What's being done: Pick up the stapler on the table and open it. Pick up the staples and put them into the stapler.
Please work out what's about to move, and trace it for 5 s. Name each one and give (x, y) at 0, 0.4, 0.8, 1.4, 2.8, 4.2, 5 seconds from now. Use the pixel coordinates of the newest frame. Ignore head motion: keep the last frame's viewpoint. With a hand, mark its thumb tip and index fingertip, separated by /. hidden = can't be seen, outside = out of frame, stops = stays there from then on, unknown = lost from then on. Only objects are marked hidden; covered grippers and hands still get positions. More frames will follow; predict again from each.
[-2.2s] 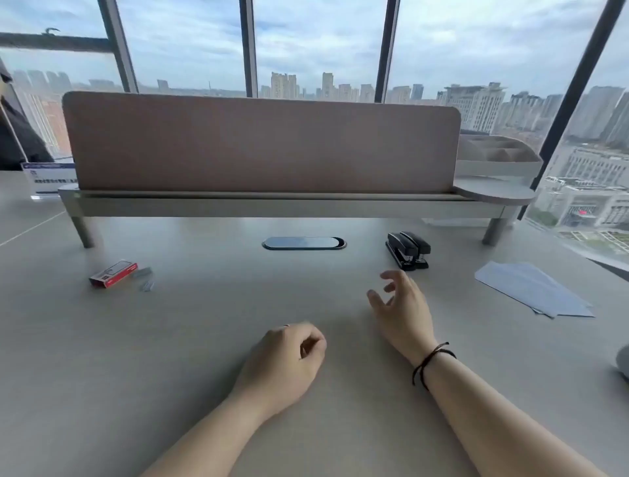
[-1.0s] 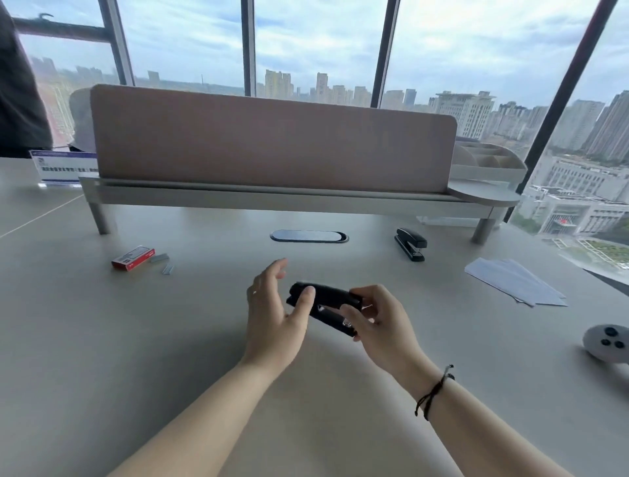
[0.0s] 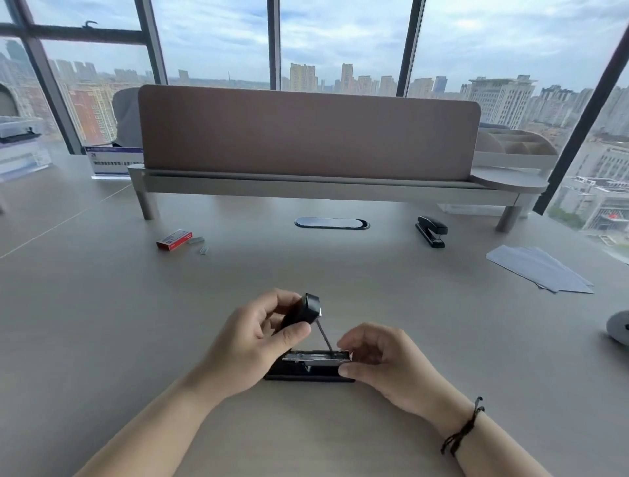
black stapler: (307, 354) (286, 362) (272, 364) (286, 372) stops
silver strip of staples: (202, 249) (202, 249) (202, 249) (202, 249) (270, 283) (321, 360) (325, 362)
left hand: (304, 330)/(308, 311) (229, 345)/(227, 329) (207, 382)/(210, 364) (203, 283)/(206, 290) (261, 296)/(253, 273) (316, 368)/(315, 360) (317, 365)/(336, 355)
right hand: (341, 371)/(338, 351) (341, 371)/(339, 362) (340, 374)/(339, 364) (252, 286)/(260, 282) (272, 277)/(265, 288) (325, 362)/(322, 356) (328, 376)/(328, 361)

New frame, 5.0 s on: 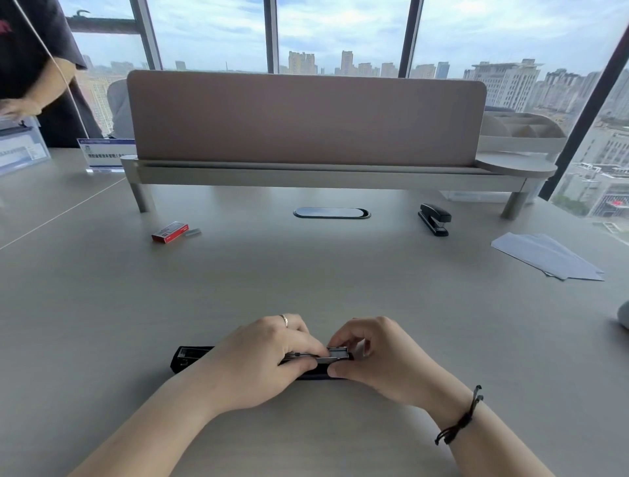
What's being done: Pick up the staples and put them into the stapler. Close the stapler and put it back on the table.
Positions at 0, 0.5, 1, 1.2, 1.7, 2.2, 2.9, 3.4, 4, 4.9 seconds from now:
black stapler: (290, 364) (282, 361) (292, 357) (303, 351) (312, 354) (314, 357) (309, 355) (308, 341) (323, 336) (401, 239)
silver strip of staples: (325, 355) (309, 354) (309, 354) (309, 354) hidden hidden hidden hidden hidden hidden
left hand: (316, 359)/(336, 349) (227, 377)/(253, 357) (243, 333)/(282, 303) (295, 348)/(324, 275) (312, 362)/(321, 336) (314, 367)/(322, 340) (306, 360)/(308, 330) (288, 337)/(302, 316) (311, 357)/(323, 308) (406, 251)/(407, 219)
right hand: (328, 370)/(327, 354) (329, 370)/(329, 356) (328, 372)/(329, 358) (330, 372)/(329, 358) (329, 373)/(333, 342) (327, 359)/(336, 347) (334, 391)/(330, 351) (331, 382)/(320, 327) (338, 376)/(329, 325) (422, 249)/(421, 224)

